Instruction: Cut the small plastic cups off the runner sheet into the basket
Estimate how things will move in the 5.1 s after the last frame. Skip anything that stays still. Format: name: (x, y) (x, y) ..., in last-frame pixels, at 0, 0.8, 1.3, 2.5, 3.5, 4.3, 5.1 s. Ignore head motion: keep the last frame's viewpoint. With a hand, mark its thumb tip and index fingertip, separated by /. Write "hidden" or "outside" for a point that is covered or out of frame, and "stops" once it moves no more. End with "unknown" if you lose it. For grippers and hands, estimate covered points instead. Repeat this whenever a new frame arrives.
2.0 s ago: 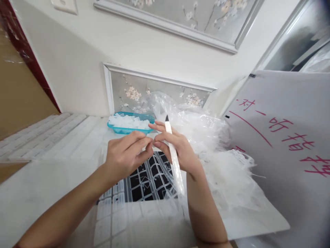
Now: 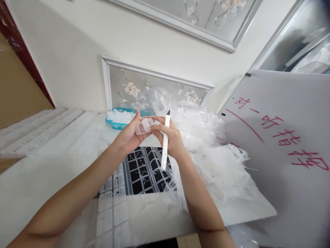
white craft knife: (166, 141) (162, 137) (163, 141) (152, 148) (155, 141) (153, 144) (153, 139)
left hand: (140, 110)/(150, 119) (150, 122)/(148, 120) unknown
right hand: (154, 130)/(149, 130) (156, 128)/(155, 122) (153, 127)/(149, 123) (138, 149)/(141, 150) (141, 139)/(143, 141) (144, 140)/(145, 143) (142, 138)/(143, 139)

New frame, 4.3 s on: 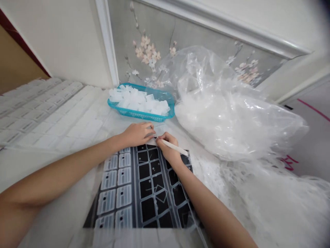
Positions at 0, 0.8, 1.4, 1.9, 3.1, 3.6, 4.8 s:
white craft knife: (172, 146) (173, 140) (165, 143) (165, 144) hidden hidden outside
small clear plastic cups: hidden (132, 117) (113, 100) (88, 80) hidden hidden (161, 200)
left hand: (153, 135)/(154, 135) (137, 108)/(136, 112) (142, 137)/(143, 137) (81, 59)/(91, 67) unknown
right hand: (158, 139)/(160, 142) (156, 137)/(157, 138) (150, 139)/(153, 142) (151, 137)/(152, 138) unknown

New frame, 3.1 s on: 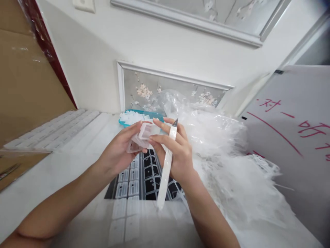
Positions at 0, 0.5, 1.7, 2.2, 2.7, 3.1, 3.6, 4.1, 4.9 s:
white craft knife: (167, 164) (170, 166) (169, 160) (171, 160) (178, 163) (190, 156) (177, 157) (159, 164) (163, 169)
small clear plastic cups: (143, 136) (145, 139) (152, 140) (150, 143) (120, 126) (126, 133) (133, 141) (140, 144) (142, 142)
right hand: (155, 140)/(148, 140) (146, 154)/(145, 140) (151, 144)/(151, 145) (151, 146)/(149, 145) (158, 144)/(156, 146) (164, 137)/(162, 140) (161, 137)/(160, 138) (149, 150)/(140, 151) (147, 142)/(144, 144)

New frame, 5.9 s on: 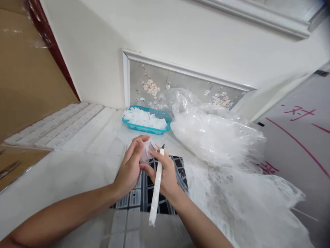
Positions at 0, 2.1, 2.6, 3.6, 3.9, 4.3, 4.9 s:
white craft knife: (157, 185) (165, 178) (168, 178) (178, 225) (168, 241) (164, 243) outside
right hand: (144, 162)/(146, 151) (160, 165)/(157, 160) (165, 165)/(167, 155) (165, 203)/(160, 212) (149, 217)/(152, 228) (147, 216)/(148, 228) (134, 226)/(137, 239)

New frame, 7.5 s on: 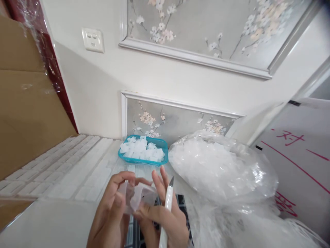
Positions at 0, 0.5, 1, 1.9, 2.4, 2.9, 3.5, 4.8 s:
white craft knife: (167, 214) (153, 210) (162, 210) (168, 228) (164, 228) (172, 234) (166, 215) (189, 201)
small clear plastic cups: (137, 197) (137, 190) (148, 184) (150, 178) (151, 180) (152, 183) (154, 180) (111, 175)
left hand: (119, 188)/(133, 177) (126, 184)/(131, 168) (144, 179)/(156, 171) (139, 169)/(143, 169) (141, 175)/(144, 175) (142, 175)/(144, 177) (153, 192)/(156, 182) (131, 170)/(128, 167)
right hand: (138, 214)/(137, 209) (132, 200)/(132, 197) (143, 194)/(142, 197) (152, 185)/(148, 180) (144, 192)/(146, 182) (150, 190)/(147, 187) (152, 188)/(157, 165) (172, 173)/(178, 160)

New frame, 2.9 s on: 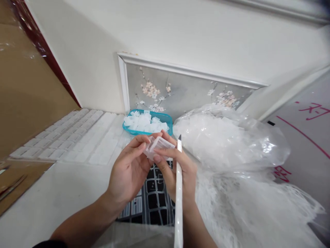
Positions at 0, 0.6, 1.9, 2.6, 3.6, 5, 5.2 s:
white craft knife: (179, 192) (172, 176) (195, 166) (166, 176) (223, 170) (166, 241) (157, 243)
small clear plastic cups: (158, 148) (159, 147) (113, 140) (153, 145) (156, 117) hidden hidden
left hand: (147, 141)/(149, 142) (159, 157)/(162, 148) (135, 136)/(131, 134) (142, 133)/(150, 132) (157, 111)/(156, 112) (116, 177)/(118, 176) (126, 223)/(131, 211)
right hand: (156, 155)/(153, 152) (158, 154)/(163, 133) (178, 142)/(186, 128) (153, 151)/(153, 150) (228, 144)/(208, 129) (144, 224)/(148, 230) (137, 227)/(141, 235)

